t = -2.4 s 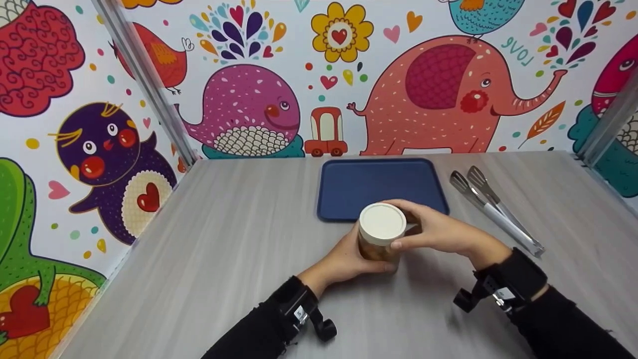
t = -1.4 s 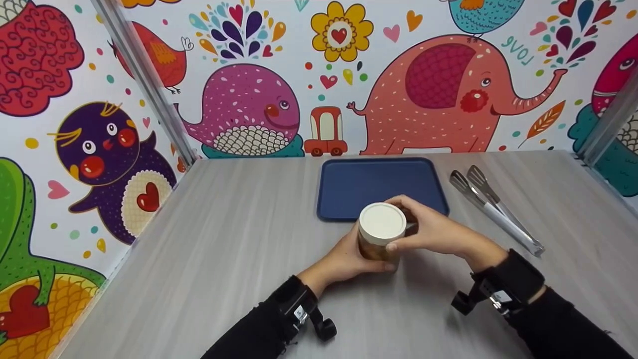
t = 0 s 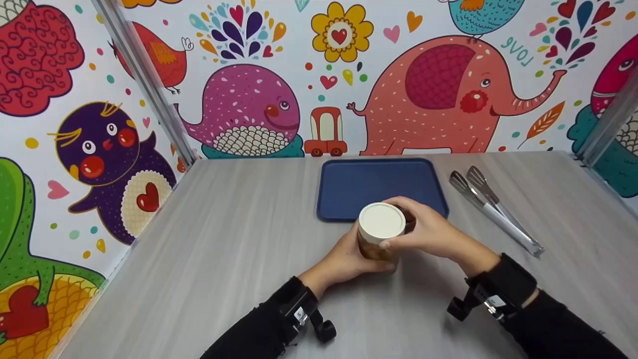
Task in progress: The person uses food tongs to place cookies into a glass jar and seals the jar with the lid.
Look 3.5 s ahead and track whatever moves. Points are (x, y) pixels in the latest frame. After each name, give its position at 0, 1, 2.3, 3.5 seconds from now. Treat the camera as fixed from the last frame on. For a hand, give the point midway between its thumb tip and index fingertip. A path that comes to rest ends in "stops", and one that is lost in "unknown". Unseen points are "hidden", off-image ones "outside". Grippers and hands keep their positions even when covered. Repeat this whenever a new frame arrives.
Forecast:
white round jar lid: (382, 221) (381, 220) (372, 212) hidden
left hand: (386, 242) (387, 243) (375, 230) unknown
right hand: (378, 230) (377, 230) (386, 210) unknown

